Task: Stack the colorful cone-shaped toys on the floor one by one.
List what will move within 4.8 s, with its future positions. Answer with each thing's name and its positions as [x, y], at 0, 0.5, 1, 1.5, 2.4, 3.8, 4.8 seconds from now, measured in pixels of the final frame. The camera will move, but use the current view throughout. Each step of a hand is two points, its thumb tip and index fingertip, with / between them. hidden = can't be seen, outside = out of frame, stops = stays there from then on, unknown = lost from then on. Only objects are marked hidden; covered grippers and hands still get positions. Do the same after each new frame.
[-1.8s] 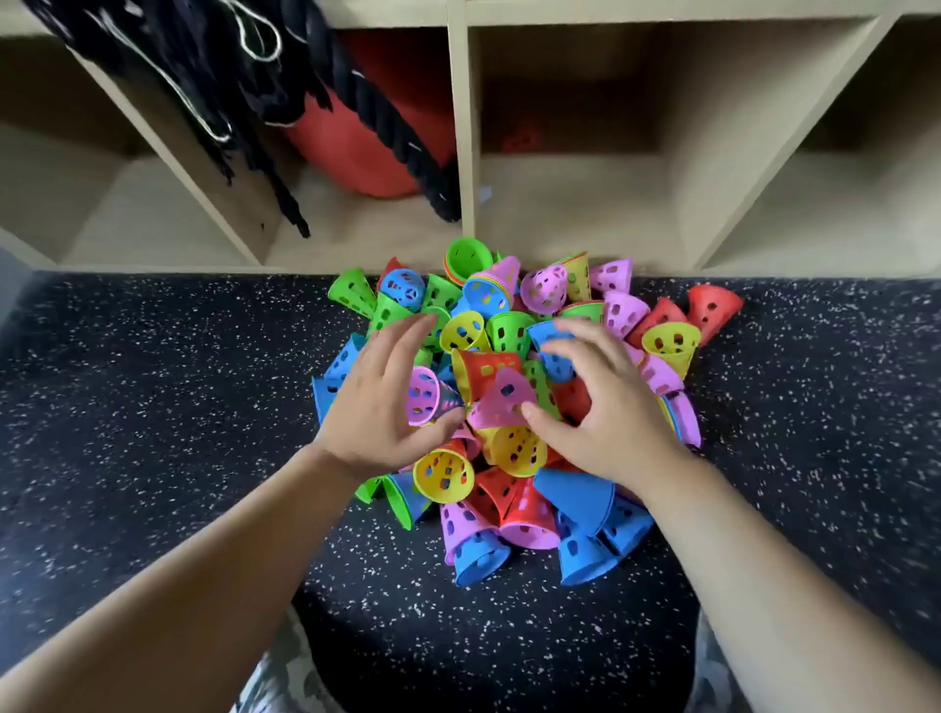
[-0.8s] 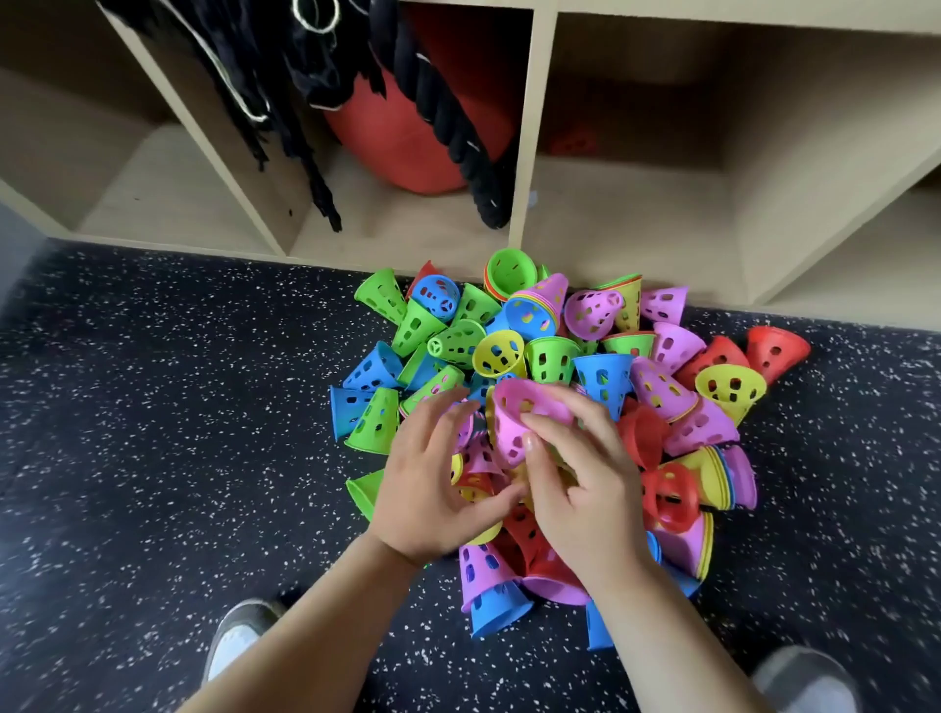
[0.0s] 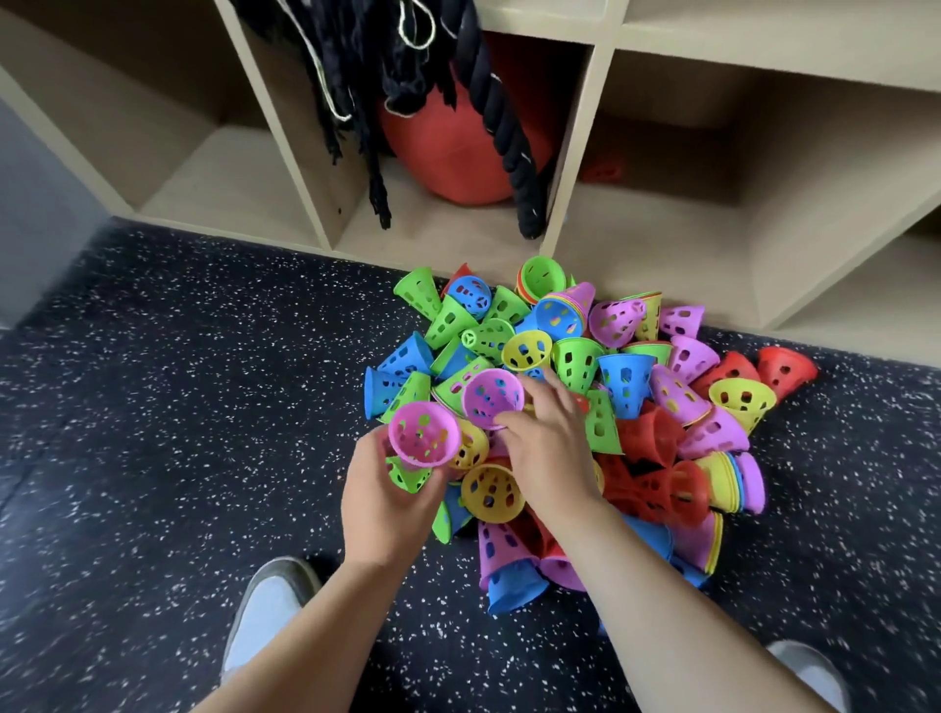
pink perforated cone: [423, 435] [459, 399] [468, 400] [483, 388] [537, 357] [612, 396] [553, 393]
pink perforated cone: [493, 398] [561, 394] [670, 381] [599, 402] [537, 348] [615, 387] hidden
pink perforated cone: [678, 395] [678, 395] [678, 395] [678, 395] hidden [642, 369] [553, 374]
blue perforated cone: [625, 382] [625, 382] [625, 382] [625, 382] [625, 382] hidden [653, 387]
blue perforated cone: hidden [532, 397] [602, 397] [540, 425] [553, 504] stops
left hand: [448, 464]/[412, 433] [474, 426]/[444, 397] [481, 430]/[452, 397] [495, 417]/[460, 382] [553, 383]/[526, 342] [637, 413]/[603, 375] [581, 401]/[545, 356]
right hand: [508, 437]/[502, 432] [530, 435]/[580, 436] [632, 410]/[684, 428] [560, 420]/[618, 447] [631, 362]/[644, 333] [696, 383]/[684, 371] [680, 388]/[691, 358]

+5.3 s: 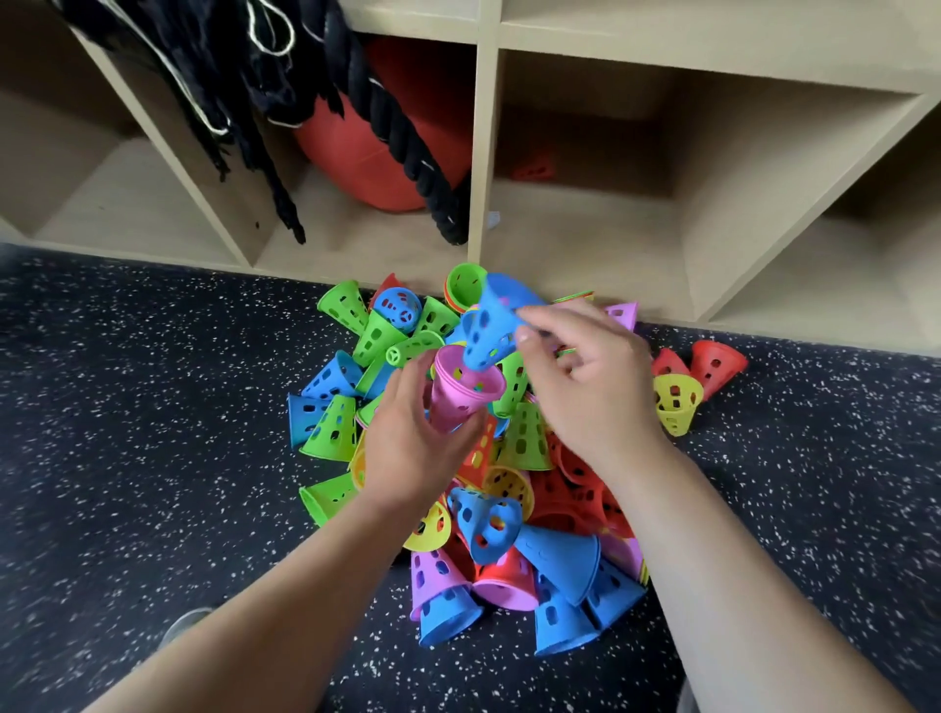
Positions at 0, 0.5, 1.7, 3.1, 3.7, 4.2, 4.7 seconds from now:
pink perforated cone: [454, 403] [442, 407] [426, 413] [375, 434] [396, 431] [414, 428] [421, 429]
blue perforated cone: [497, 319] [461, 383] [439, 388] [393, 404] [414, 406] [434, 392] hidden
blue perforated cone: [563, 384] [563, 384] [586, 372] [586, 374] [550, 361] [487, 351] [440, 392]
blue perforated cone: [551, 393] [551, 393] [572, 384] [553, 376] stops
left hand: [486, 411]/[446, 354] [484, 416]/[448, 367] [459, 428]/[420, 380] [408, 440]/[373, 393] [425, 444]/[396, 389] [444, 434]/[410, 379] [453, 433]/[416, 380]
right hand: [523, 327]/[513, 312] [613, 399]/[607, 378] [590, 388]/[587, 388] [622, 370]/[616, 365] [589, 357]/[587, 342] [534, 349]/[530, 329] [568, 355]/[561, 336]

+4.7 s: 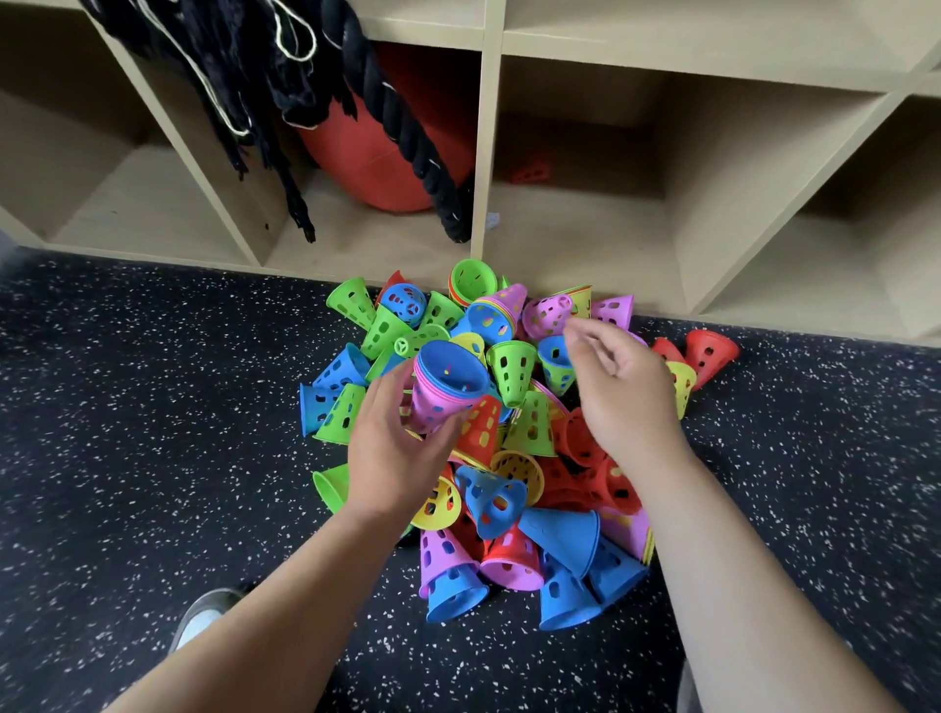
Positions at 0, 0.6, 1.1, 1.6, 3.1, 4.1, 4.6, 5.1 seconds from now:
pink perforated cone: [434, 407] hidden hidden hidden [442, 373] stops
blue perforated cone: [451, 370] [437, 357] [441, 355] hidden hidden hidden hidden hidden
blue perforated cone: [556, 354] [561, 350] [572, 352] [461, 352] [465, 343] [472, 340] [451, 346] [456, 350]
green perforated cone: [559, 376] [559, 376] [559, 376] hidden [558, 316] [556, 356] [555, 373] [545, 362]
left hand: [464, 410]/[428, 361] [449, 389]/[417, 345] [450, 388]/[422, 344] [478, 394]/[445, 346] [474, 373]/[439, 335] [476, 383]/[445, 339] [468, 377]/[437, 339] [473, 379]/[442, 344]
right hand: [571, 333]/[563, 317] [569, 371]/[565, 346] [566, 355]/[571, 366] [495, 343]/[497, 326] [595, 312]/[591, 302] [486, 354]/[480, 350] [584, 353]/[587, 336] [531, 361]/[571, 380]

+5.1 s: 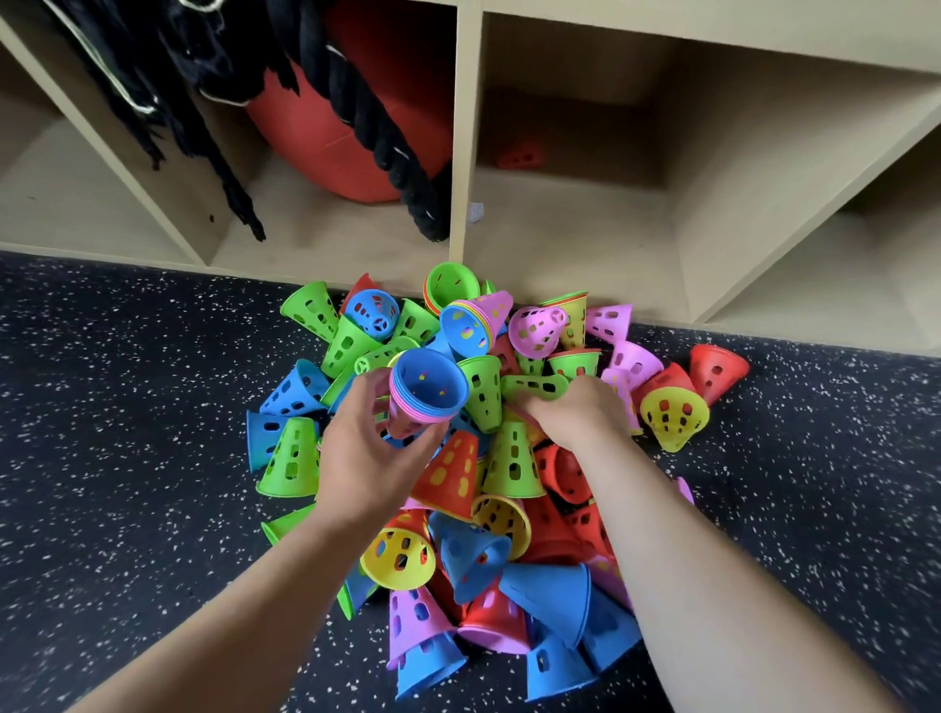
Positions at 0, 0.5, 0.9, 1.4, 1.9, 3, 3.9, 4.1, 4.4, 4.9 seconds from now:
green perforated cone: [535, 388] [468, 340] [425, 369] [406, 362] [412, 376] hidden hidden hidden hidden hidden
blue perforated cone: [465, 328] [465, 328] [465, 328] [502, 314] [555, 376] [464, 414] [436, 384] [450, 395] hidden hidden
yellow perforated cone: hidden hidden hidden hidden [527, 383] [512, 422] [554, 375] [554, 348] [470, 401] [442, 402]
pink perforated cone: hidden hidden hidden hidden [520, 394] hidden hidden [543, 390] stops
left hand: [450, 420]/[412, 380] [458, 411]/[419, 366] [444, 408]/[405, 366] [423, 402]/[386, 362] [428, 418]/[388, 374] [472, 459]/[431, 408] [450, 429]/[413, 382] [460, 442]/[423, 391] [474, 457]/[433, 401] [465, 454]/[411, 408]
right hand: [518, 387]/[564, 407] [499, 344]/[492, 323] [503, 346]/[505, 324] [532, 296]/[527, 296] [577, 357]/[571, 365] [523, 380]/[525, 374] [589, 365]/[582, 394] [603, 353]/[583, 381] [542, 359]/[544, 410] [550, 501]/[546, 483]

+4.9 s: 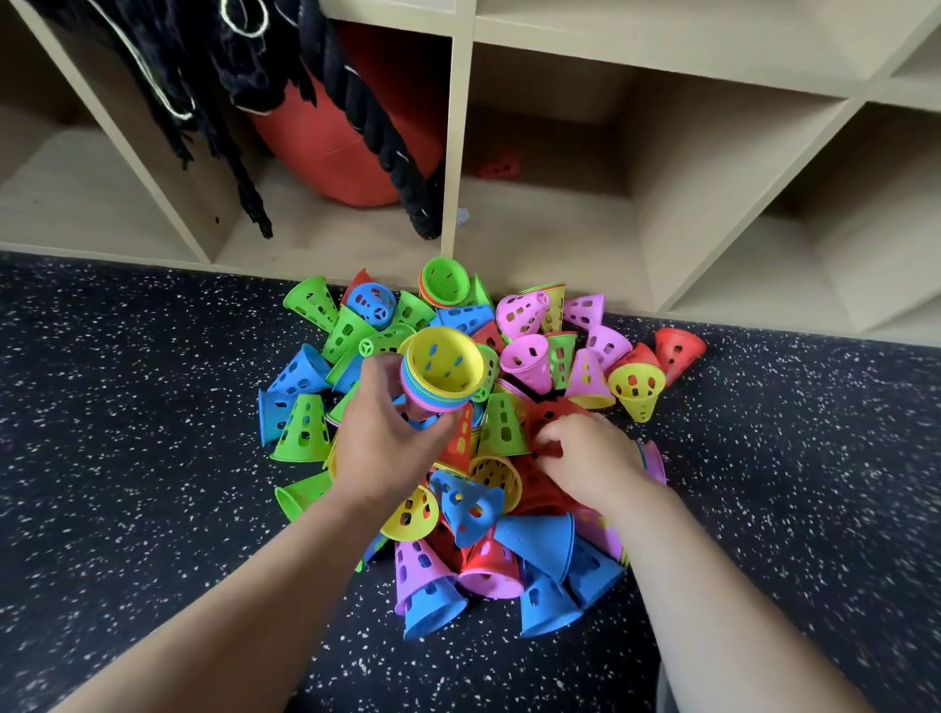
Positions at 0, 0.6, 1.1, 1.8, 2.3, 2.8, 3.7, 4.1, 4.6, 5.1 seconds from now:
red perforated cone: [550, 426] [562, 377] [475, 384] [445, 391] [458, 397] [458, 394] hidden hidden hidden hidden
blue perforated cone: [540, 542] [540, 542] [540, 542] [571, 492] [578, 481] [593, 425] [404, 381] [370, 364] [374, 355] hidden
blue perforated cone: hidden hidden hidden [560, 512] [549, 508] [532, 512] stops
green perforated cone: [501, 426] [501, 426] [501, 426] [501, 426] [501, 426] [501, 426] [501, 426] [503, 425] [529, 384] [422, 367]
left hand: [464, 407]/[418, 367] [464, 419]/[419, 380] [486, 439]/[436, 396] [466, 450]/[409, 401] [474, 453]/[423, 404] [472, 450]/[418, 398] [429, 436]/[374, 396] [392, 414]/[342, 370] [391, 402]/[345, 360] [427, 418]/[389, 365]
right hand: [538, 455]/[533, 442] [593, 388]/[591, 388] [633, 425]/[616, 410] [598, 492]/[596, 514] [571, 503]/[598, 520] [605, 448]/[614, 448] [579, 431]/[573, 414] [519, 456]/[521, 405] [556, 384]/[545, 382] [480, 343]/[470, 340]

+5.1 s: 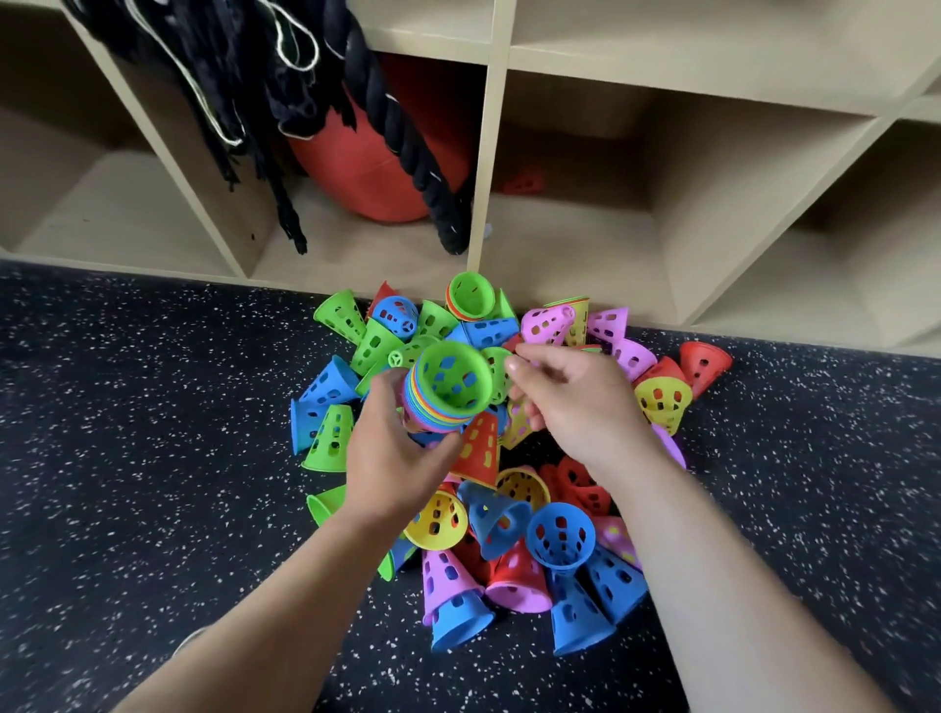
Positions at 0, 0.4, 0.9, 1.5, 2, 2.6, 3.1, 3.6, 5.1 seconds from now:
green perforated cone: [453, 379] [429, 365] [413, 353] [451, 355] hidden hidden hidden hidden hidden
green perforated cone: [497, 373] [497, 373] [508, 407] [517, 288] [444, 352] [453, 341] hidden hidden hidden
pink perforated cone: [549, 373] [549, 373] [549, 373] [549, 373] [549, 373] [519, 274] [446, 342] [458, 349] hidden
nested yellow and pink cones: [516, 426] [516, 426] [516, 426] [516, 426] [516, 426] [516, 426] [528, 414] [504, 279] [481, 369]
nested green and red cones: [584, 368] [584, 368] [584, 368] [584, 368] [584, 368] [584, 368] [584, 368] hidden [472, 332]
left hand: [459, 430]/[423, 378] [440, 413]/[400, 368] [426, 398]/[383, 365] [458, 404]/[420, 365] [457, 399]/[417, 359] [465, 384]/[427, 345] [462, 391]/[434, 325] [467, 398]/[431, 331] [490, 412]/[454, 347]
right hand: [513, 357]/[503, 354] [544, 380]/[533, 370] [496, 386]/[508, 358] [545, 281]/[555, 285] [587, 358]/[573, 341] [556, 280]/[555, 272] [548, 413]/[539, 403] [507, 314]/[509, 296] [606, 367]/[597, 354]

